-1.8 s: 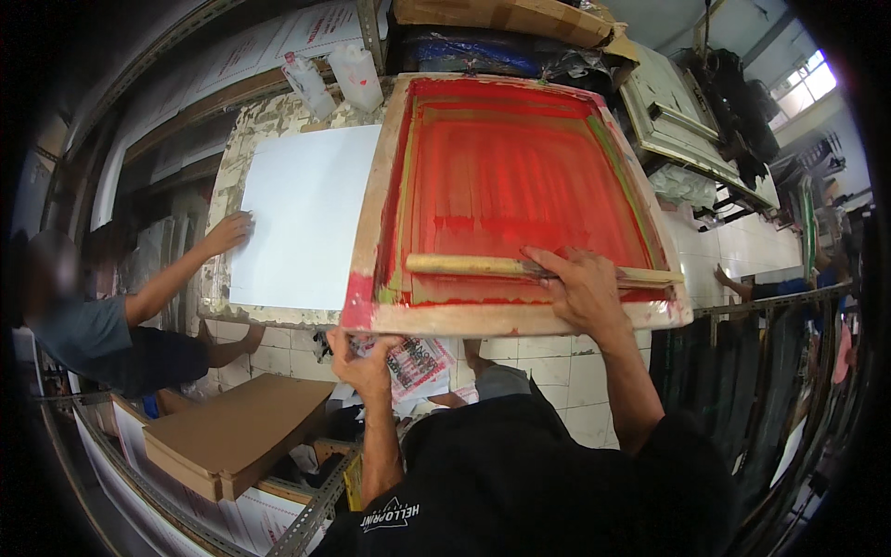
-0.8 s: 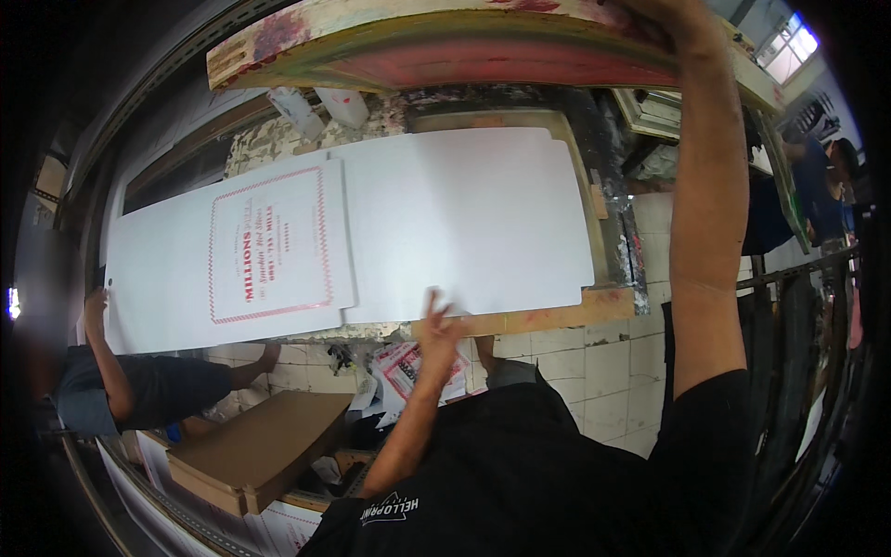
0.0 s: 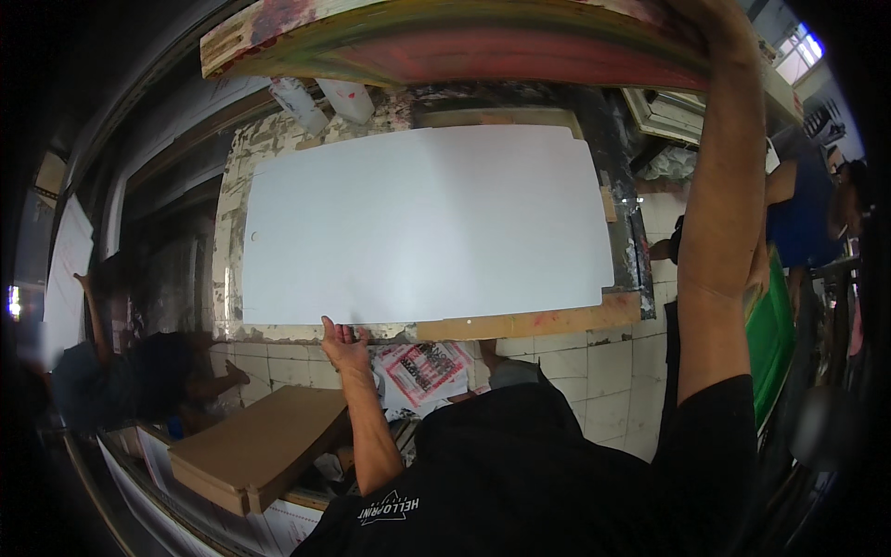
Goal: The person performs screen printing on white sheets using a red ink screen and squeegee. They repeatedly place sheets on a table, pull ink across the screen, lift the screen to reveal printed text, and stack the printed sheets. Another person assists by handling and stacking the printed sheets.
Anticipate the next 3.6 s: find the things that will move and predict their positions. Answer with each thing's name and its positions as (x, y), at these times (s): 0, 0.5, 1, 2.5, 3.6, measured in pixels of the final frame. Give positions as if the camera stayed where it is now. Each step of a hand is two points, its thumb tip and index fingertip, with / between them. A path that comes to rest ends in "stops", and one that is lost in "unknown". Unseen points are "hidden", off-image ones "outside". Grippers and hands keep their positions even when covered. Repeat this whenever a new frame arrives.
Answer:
wooden screen printing frame with red mesh: (501, 42) (486, 71) (499, 206) (497, 218) (519, 91)
wooden squeegee: hidden hidden (525, 300) (495, 116) (548, 37)
white pizza box sheet: (425, 226) (326, 237) (326, 237) (326, 237) (412, 228)
left hand: (319, 317)/(333, 318) (361, 276)/(318, 261) (422, 354)/(392, 333) (425, 367)/(391, 347) (349, 298)/(350, 309)
right hand: outside (576, 36)/(575, 8) (518, 310)/(506, 279) (492, 119)/(479, 104) (552, 52)/(563, 29)

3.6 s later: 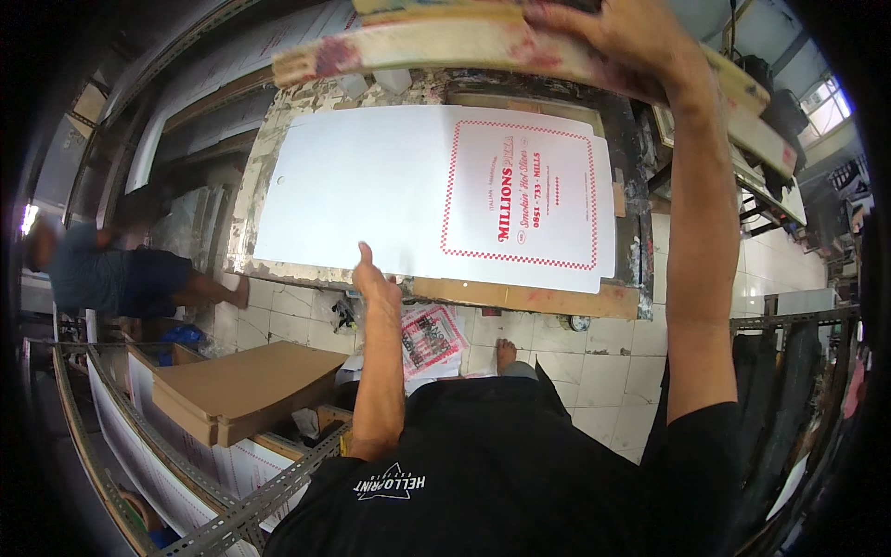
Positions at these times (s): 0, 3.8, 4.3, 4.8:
wooden screen printing frame with red mesh: (529, 58) hidden hidden (493, 26)
wooden squeegee: (557, 17) hidden hidden outside
bunch of white cardboard sheets with brown backs: hidden (229, 382) (234, 379) (157, 384)
left hand: (359, 241)/(360, 257) (202, 373)/(202, 378) (199, 379)/(198, 382) (114, 398)/(119, 405)

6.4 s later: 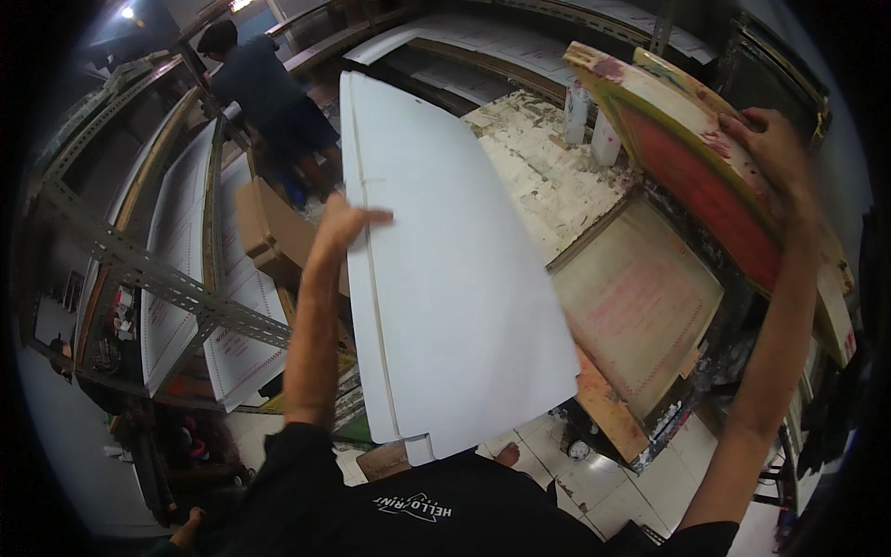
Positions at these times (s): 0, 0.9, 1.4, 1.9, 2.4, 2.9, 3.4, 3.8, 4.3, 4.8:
wooden screen printing frame with red mesh: (703, 188) (729, 192) (737, 205) (720, 178) (694, 163) (703, 190) (696, 167) (690, 154) (676, 130) (715, 136)
wooden squeegee: (731, 118) (750, 151) (773, 170) (748, 147) (746, 136) (759, 161) (765, 160) (753, 134) (721, 114) (730, 110)
bunch of white cardboard sheets with brown backs: (452, 272) (476, 258) (546, 292) (564, 258) (555, 239) (549, 234) (548, 233) (557, 253) (561, 278) (572, 277)
left hand: (392, 219)/(388, 208) (439, 133)/(430, 134) (495, 332)/(482, 314) (534, 308)/(522, 298) (550, 313)/(541, 320) (442, 211)/(438, 225) (457, 151)/(441, 145) (463, 154)/(453, 148) (463, 155)/(450, 149) (509, 154)/(504, 140)
right hand: (726, 121)/(746, 117) (703, 118)/(726, 113) (712, 126)/(740, 143) (720, 131)/(744, 131) (764, 165)/(771, 147) (788, 195)/(801, 173) (793, 193)/(805, 175) (782, 160)/(794, 146) (724, 131)/(750, 125) (728, 111)/(747, 141)

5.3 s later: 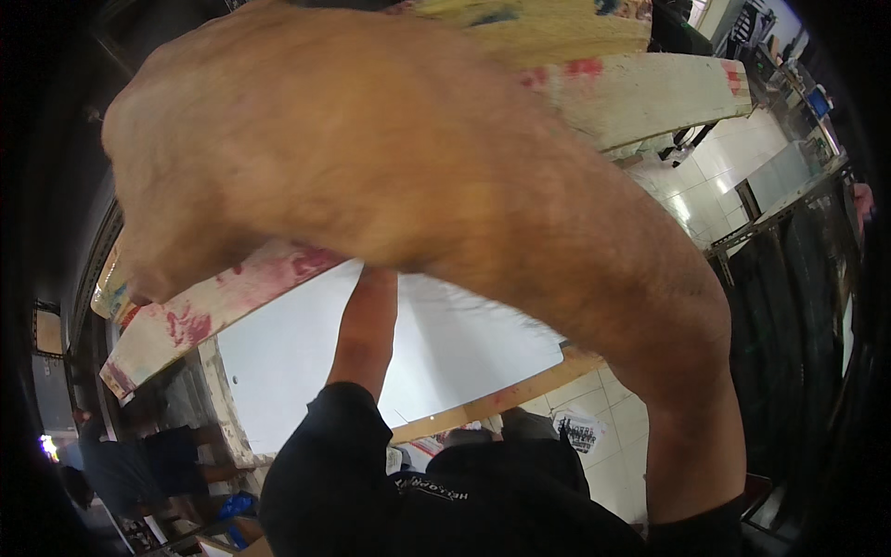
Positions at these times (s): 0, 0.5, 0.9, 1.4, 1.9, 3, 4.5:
wooden screen printing frame with red mesh: (320, 258) (301, 246) (212, 285) (195, 295) (243, 250) (278, 284) (415, 302)
wooden squeegee: (487, 28) (484, 8) (146, 211) (155, 213) (203, 146) hidden (385, 165)
bunch of white cardboard sheets with brown backs: (411, 348) (370, 351) (358, 339) (355, 338) (349, 342) (361, 340) (280, 377)
left hand: (400, 218)/(382, 202) (522, 254)/(516, 221) (544, 265)/(521, 222) (334, 428)/(341, 431) (308, 432)/(310, 436) (307, 438)/(312, 437) (396, 474)/(370, 463)
right hand: (153, 271)/(200, 158) (134, 297)/(153, 180) (160, 283)/(172, 160) (164, 266)/(197, 157) (232, 148)/(234, 67) (175, 237)/(194, 126) (353, 180)/(344, 168)

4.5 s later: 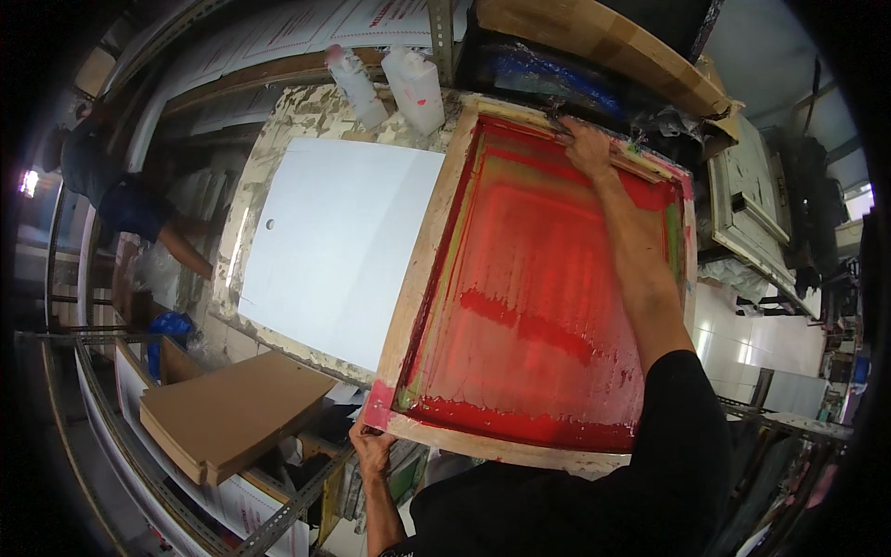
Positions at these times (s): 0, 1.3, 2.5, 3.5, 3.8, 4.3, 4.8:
wooden screen printing frame with red mesh: (540, 285) (552, 294) (543, 290) (600, 441) (705, 372) (712, 336) (718, 313)
wooden squeegee: (599, 150) (542, 388) (581, 166) (696, 420) (784, 353) (793, 313) (810, 294)
bunch of white cardboard sheets with brown backs: (348, 251) (348, 251) (348, 251) hidden hidden hidden (535, 294)
white pizza box sheet: hidden hidden hidden (454, 482) (471, 326) (451, 325) (451, 325)
left hand: (402, 425)/(382, 398) (415, 401)/(396, 379) (406, 409)/(386, 392) (319, 353)/(311, 335) (316, 331)/(343, 321) (362, 376)/(351, 334) (395, 368)/(400, 355)
right hand: (562, 136)/(561, 119) (529, 399)/(529, 360) (572, 166)/(567, 139) (640, 458)/(709, 381) (756, 396)/(807, 269) (782, 354)/(812, 231) (803, 323)/(825, 198)

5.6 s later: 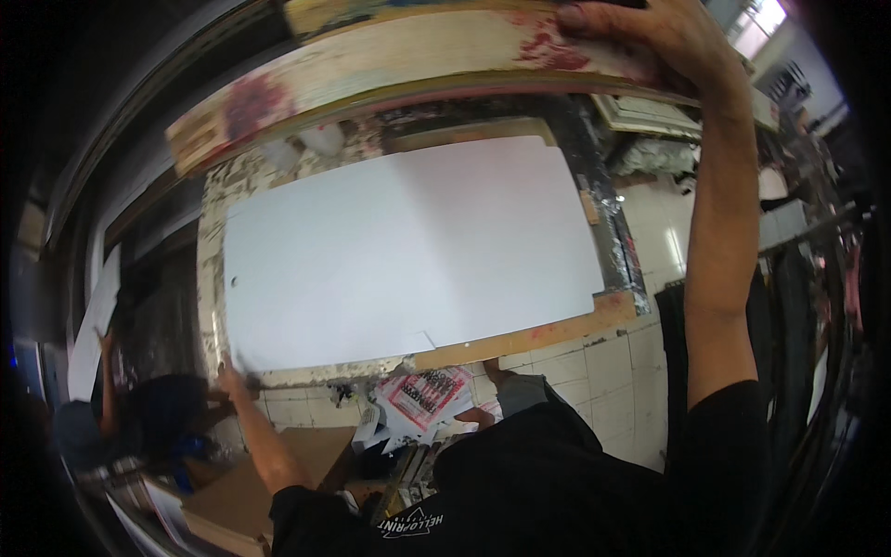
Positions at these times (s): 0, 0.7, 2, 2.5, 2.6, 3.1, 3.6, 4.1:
wooden screen printing frame with red mesh: (459, 63) (450, 74) (493, 231) (487, 221) (485, 219) (484, 237) (482, 236) (491, 236)
wooden squeegee: (473, 6) hidden (546, 272) (520, 303) (514, 278) (477, 149) (457, 107) (464, 97)
bunch of white cardboard sheets with brown backs: (411, 258) (411, 255) (303, 273) stops
left hand: (226, 353)/(223, 364) (228, 343)/(228, 349) (396, 357)/(340, 333) (429, 380)/(392, 364) (429, 380)/(392, 365) (426, 386)/(394, 376) (423, 394)/(390, 387) (414, 396)/(380, 389)
right hand: (555, 29)/outside (568, 25)/outside (562, 274)/(551, 242) (516, 319)/(500, 284) (510, 292)/(495, 258) (476, 161)/(461, 128) (452, 114)/(434, 85) (473, 112)/(455, 74)

